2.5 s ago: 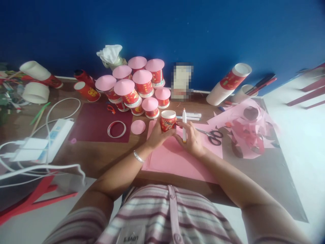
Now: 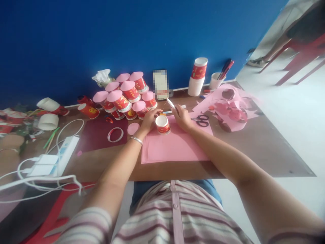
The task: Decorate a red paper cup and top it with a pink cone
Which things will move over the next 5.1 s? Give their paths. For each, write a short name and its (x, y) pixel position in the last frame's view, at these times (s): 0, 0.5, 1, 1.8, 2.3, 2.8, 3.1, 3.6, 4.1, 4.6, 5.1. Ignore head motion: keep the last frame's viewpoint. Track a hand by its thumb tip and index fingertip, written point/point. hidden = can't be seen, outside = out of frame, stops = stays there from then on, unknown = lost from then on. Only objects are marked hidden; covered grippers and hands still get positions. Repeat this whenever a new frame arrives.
red patterned paper cup: (162, 125) (164, 124) (161, 121) (157, 122) (158, 121) (157, 120) (164, 118) (161, 115) (155, 113) stops
white marker with orange end: (172, 106) (172, 106) (171, 106) (171, 108) (176, 105) (167, 109) (172, 106) (173, 105) (179, 103) (184, 105) (175, 112)
left hand: (160, 117)/(163, 112) (163, 127)/(165, 114) (156, 115)/(163, 115) (153, 114)/(161, 113) (154, 112)/(161, 111) (148, 110)/(156, 108) (156, 113)/(162, 109) (167, 122)/(164, 112) (158, 117)/(159, 110) (161, 116)/(159, 110) (164, 115)/(158, 110)
right hand: (171, 108)/(172, 112) (171, 108)/(174, 112) (171, 108)/(175, 114) (170, 108)/(172, 116) (174, 108)/(172, 108) (161, 130)/(161, 109) (165, 120)/(166, 107) (165, 122)/(167, 103) (175, 116)/(172, 94) (176, 102)/(173, 99) (170, 113)/(166, 111)

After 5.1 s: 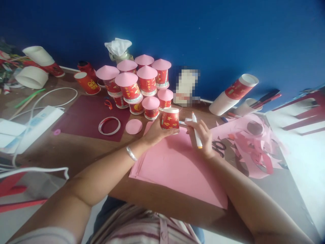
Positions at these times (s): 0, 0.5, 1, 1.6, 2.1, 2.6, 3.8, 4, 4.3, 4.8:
red patterned paper cup: (171, 119) (171, 120) (170, 122) (177, 123) (183, 125) (175, 129) (169, 118) (169, 119) (172, 120) (173, 121)
white marker with orange end: (197, 131) (190, 133) (195, 135) (193, 134) (196, 134) (193, 134) (204, 136) (201, 143) (201, 146) (199, 148)
left hand: (181, 129)/(174, 118) (181, 131)/(175, 118) (170, 130)/(175, 121) (174, 127)/(172, 108) (173, 130)/(177, 114) (172, 127)/(173, 124) (175, 125)/(175, 120) (175, 127)/(176, 120) (176, 131)/(176, 120) (177, 132)/(179, 122)
right hand: (189, 129)/(184, 124) (181, 131)/(179, 128) (186, 132)/(183, 122) (179, 132)/(182, 121) (181, 135)/(185, 118) (178, 142)/(183, 126) (193, 129)/(189, 123) (188, 135)/(188, 131) (187, 137)/(188, 135) (185, 137)/(186, 136)

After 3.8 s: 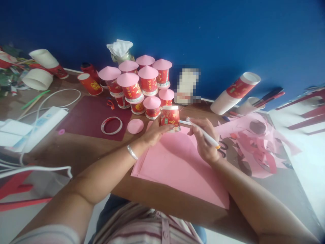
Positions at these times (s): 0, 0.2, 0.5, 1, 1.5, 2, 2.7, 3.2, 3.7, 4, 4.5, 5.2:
white marker with orange end: (205, 135) (202, 142) (202, 144) (200, 146) (200, 146) (199, 146) (198, 145) (198, 145) (197, 144) (197, 149) (196, 145) (196, 145)
left hand: (176, 124)/(176, 119) (176, 126)/(177, 119) (177, 130)/(177, 119) (178, 131)/(180, 121) (177, 131)/(179, 123) (177, 132)/(179, 123) (179, 133)/(181, 123) (179, 133)/(181, 124) (179, 132)/(180, 123) (179, 133)/(178, 125) (180, 133)/(181, 125) (179, 133)/(180, 122)
right hand: (194, 128)/(190, 122) (189, 134)/(189, 130) (187, 136)/(189, 133) (186, 136)/(186, 135) (186, 135)/(186, 135) (186, 135)/(186, 134) (185, 134)/(185, 134) (185, 134)/(185, 133) (185, 134)/(185, 133) (184, 136)/(183, 136) (184, 135)/(184, 133) (185, 135)/(184, 133)

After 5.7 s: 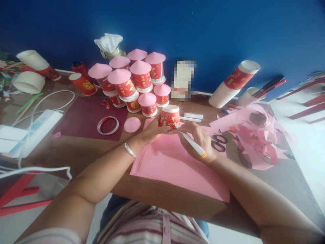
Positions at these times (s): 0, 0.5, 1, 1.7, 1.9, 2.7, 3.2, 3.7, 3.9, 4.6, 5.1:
white marker with orange end: (192, 142) (193, 142) (195, 143) (187, 136) (186, 138) (188, 134) (186, 137) (194, 137) (191, 145) (191, 141) (190, 140)
left hand: (175, 129)/(176, 120) (173, 128)/(174, 120) (172, 127)/(174, 119) (168, 125)/(173, 116) (167, 126)/(173, 118) (172, 122)/(175, 115) (178, 125)/(175, 115) unknown
right hand: (180, 133)/(178, 131) (181, 132)/(178, 132) (182, 132)/(180, 130) (178, 135)/(178, 126) (179, 135)/(178, 128) (184, 130)/(181, 125) (182, 133)/(178, 128) (182, 132)/(182, 124) (179, 136)/(176, 130) (181, 133)/(182, 131) (181, 133)/(181, 132)

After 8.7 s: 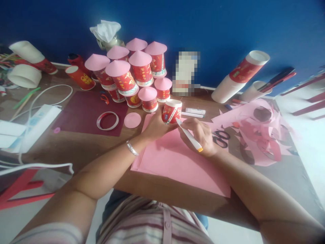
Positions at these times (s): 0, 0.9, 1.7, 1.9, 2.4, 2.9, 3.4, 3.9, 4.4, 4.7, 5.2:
white marker with orange end: (190, 136) (189, 136) (189, 136) (189, 136) (191, 134) (191, 124) (190, 123) (192, 126) (193, 124) stops
left hand: (182, 125)/(169, 110) (181, 126)/(169, 111) (180, 124)/(169, 111) (180, 124)/(169, 110) (181, 121)/(168, 106) (180, 120)/(176, 111) (170, 112)/(175, 105) (160, 99)/(178, 103) (165, 108)/(171, 107) (175, 116)/(174, 102) (178, 122)/(172, 105)
right hand: (181, 128)/(181, 129) (181, 130)/(179, 129) (182, 128)/(181, 130) (182, 129)/(180, 130) (183, 127)/(180, 125) (183, 123)/(181, 119) (180, 125)/(181, 117) (184, 123)/(182, 123) (187, 121)/(184, 123) stops

